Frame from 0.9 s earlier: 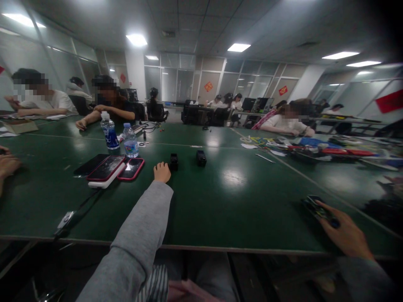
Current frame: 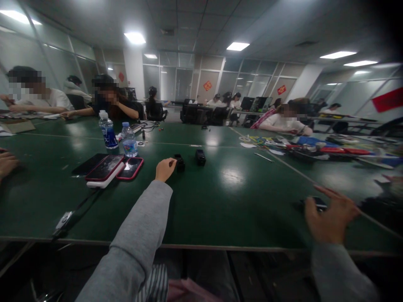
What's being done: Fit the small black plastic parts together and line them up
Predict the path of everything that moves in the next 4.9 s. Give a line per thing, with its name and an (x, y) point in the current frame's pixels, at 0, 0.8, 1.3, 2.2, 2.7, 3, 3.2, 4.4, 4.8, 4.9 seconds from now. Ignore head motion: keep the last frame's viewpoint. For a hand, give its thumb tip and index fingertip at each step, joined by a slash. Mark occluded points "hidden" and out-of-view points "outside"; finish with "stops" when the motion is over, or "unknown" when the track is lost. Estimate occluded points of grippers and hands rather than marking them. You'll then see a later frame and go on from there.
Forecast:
black plastic casing shell: (179, 163) (190, 170) (191, 173) hidden hidden hidden (330, 215) (184, 162) stops
left hand: (176, 161)/(176, 161) (175, 160)/(175, 161) (176, 162)/(176, 163) (176, 164)/(176, 165) (176, 164)/(176, 166) (176, 164)/(176, 165) (176, 164)/(176, 165) (179, 162)/(180, 159) (183, 168)/(184, 161) (183, 168)/(184, 161)
right hand: (311, 198)/(319, 186) (193, 177)/(195, 167) (194, 180)/(193, 167) unknown

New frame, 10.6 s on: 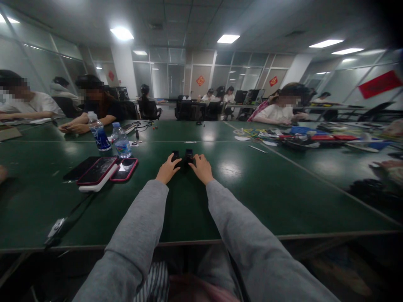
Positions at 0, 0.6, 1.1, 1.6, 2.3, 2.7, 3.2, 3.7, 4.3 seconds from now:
black plastic casing shell: (176, 157) (176, 155) (175, 155) (164, 146) (164, 156) stops
black plastic casing shell: (190, 157) (191, 156) (201, 152) (192, 148) (188, 156) stops
left hand: (180, 168)/(181, 159) (182, 166)/(183, 159) (182, 165)/(182, 159) (170, 157)/(170, 151) (168, 163)/(169, 157) (168, 163)/(169, 158) (169, 163)/(169, 159) (175, 162)/(173, 158) (175, 164)/(175, 160)
right hand: (191, 163)/(194, 159) (193, 164)/(192, 159) (200, 160)/(199, 156) (192, 157)/(191, 153) (187, 163)/(187, 157) (187, 164)/(187, 158) (187, 164)/(187, 157) (187, 162)/(188, 153) (200, 159)/(199, 154)

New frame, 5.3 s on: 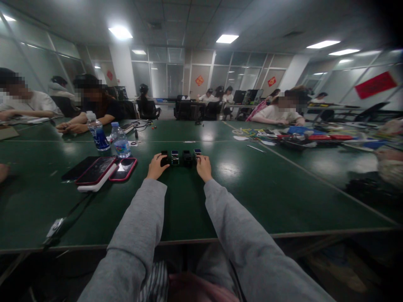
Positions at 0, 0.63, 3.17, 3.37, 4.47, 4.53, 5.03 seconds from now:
circuit board module with small screen: (198, 155) (198, 156) (198, 156) (198, 156) (206, 159) (215, 160) (322, 201)
left hand: (168, 165)/(166, 157) (154, 162)/(156, 155) unknown
right hand: (200, 159)/(197, 157) (206, 157)/(205, 153) (197, 164)/(198, 158) (197, 164)/(198, 158) (206, 164)/(207, 158) (214, 166)/(215, 159) (318, 207)/(324, 200)

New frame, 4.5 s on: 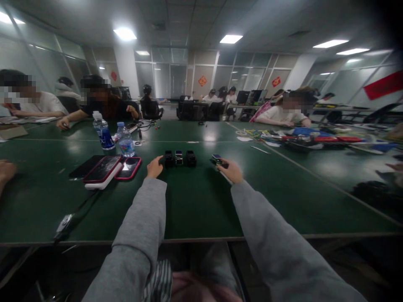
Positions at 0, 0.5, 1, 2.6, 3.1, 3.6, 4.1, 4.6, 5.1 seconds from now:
black plastic casing shell: (191, 159) (191, 159) (191, 159) hidden (244, 181) (193, 157) (194, 157) (204, 154) (205, 155)
circuit board module with small screen: (219, 161) (328, 203) (344, 212) hidden hidden hidden hidden hidden hidden
right hand: (217, 167)/(219, 160) (324, 210)/(330, 203) (295, 178)/(317, 161) unknown

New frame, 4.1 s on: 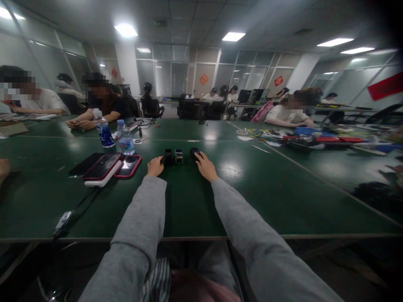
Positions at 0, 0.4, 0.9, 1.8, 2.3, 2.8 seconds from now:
black plastic casing shell: (195, 155) (205, 152) stops
circuit board module with small screen: (179, 156) (179, 156) (179, 155) (223, 186) (333, 207) (327, 200)
right hand: (198, 162)/(196, 153) (207, 160)/(207, 151) (179, 168)/(177, 158) (226, 195)/(220, 179) (329, 215)/(343, 201) (320, 200)/(356, 186)

